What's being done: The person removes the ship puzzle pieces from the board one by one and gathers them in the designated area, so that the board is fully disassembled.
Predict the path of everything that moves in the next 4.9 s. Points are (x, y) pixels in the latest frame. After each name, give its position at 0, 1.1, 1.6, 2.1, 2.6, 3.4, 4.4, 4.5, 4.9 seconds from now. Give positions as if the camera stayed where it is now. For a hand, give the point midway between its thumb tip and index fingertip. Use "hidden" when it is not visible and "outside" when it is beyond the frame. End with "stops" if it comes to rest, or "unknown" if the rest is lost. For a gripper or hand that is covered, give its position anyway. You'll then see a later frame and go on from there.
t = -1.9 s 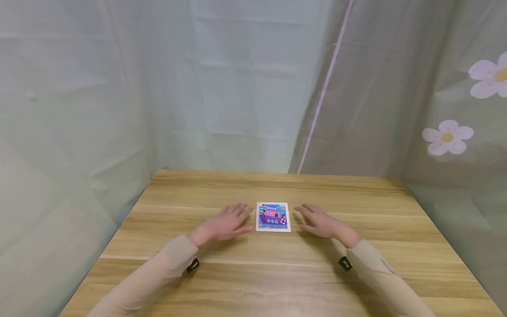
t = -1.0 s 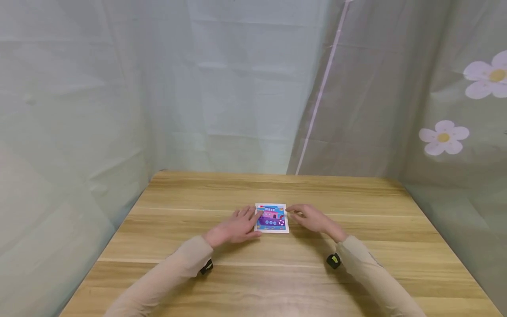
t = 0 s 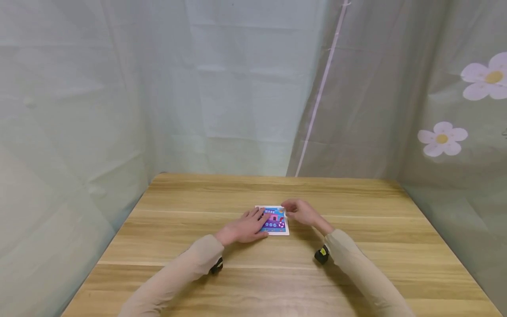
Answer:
light blue sky corner puzzle piece: (280, 211) (280, 211) (280, 211) (280, 211) (280, 211) (279, 211) (285, 207) (285, 208) (290, 207)
right hand: (276, 210) (273, 209) (273, 209) (274, 210) (272, 213) (272, 213) (279, 205) (279, 204) (283, 203)

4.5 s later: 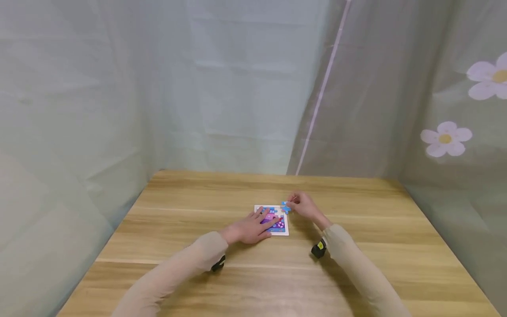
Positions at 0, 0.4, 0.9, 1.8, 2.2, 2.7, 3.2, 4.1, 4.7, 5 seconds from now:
light blue sky corner puzzle piece: (285, 207) (290, 206) (294, 206) (297, 207) stops
right hand: (279, 203) (283, 202) (288, 202) (290, 205) (290, 205) (290, 205) (287, 201) (272, 205) (270, 208) (269, 210)

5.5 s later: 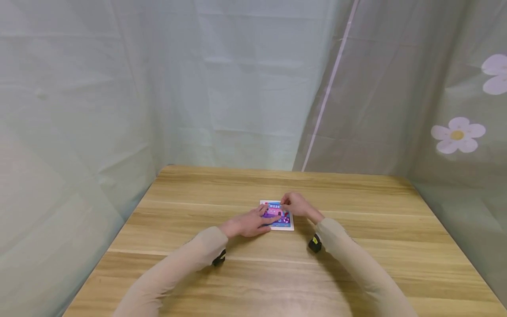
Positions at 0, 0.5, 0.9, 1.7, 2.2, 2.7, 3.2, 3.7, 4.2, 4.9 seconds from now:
blue puzzle piece with white lettering: (275, 206) (275, 205) (275, 205) (287, 201) (297, 201) (308, 200) (316, 201) stops
right hand: (273, 208) (273, 206) (270, 205) (282, 199) (292, 198) (304, 197) (311, 199) (313, 203) (312, 204) (305, 198)

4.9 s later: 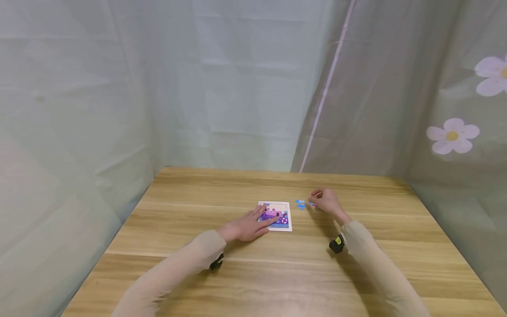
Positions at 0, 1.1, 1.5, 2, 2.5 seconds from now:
right hand: (302, 198) (281, 202) (274, 204) (265, 204) (262, 205)

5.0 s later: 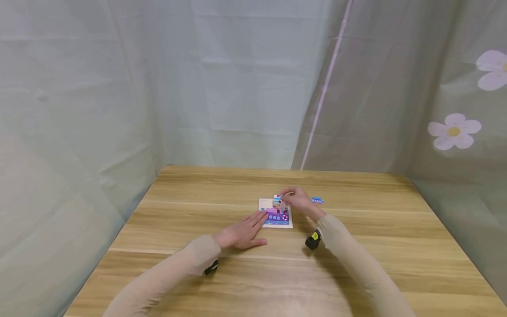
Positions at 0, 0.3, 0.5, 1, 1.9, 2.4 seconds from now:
blue corner puzzle piece with red and white logo: (277, 199) (281, 198) (284, 197) (295, 197) (314, 196) (323, 197)
right hand: (272, 197) (276, 196) (279, 196) (290, 196) (309, 193) (318, 195)

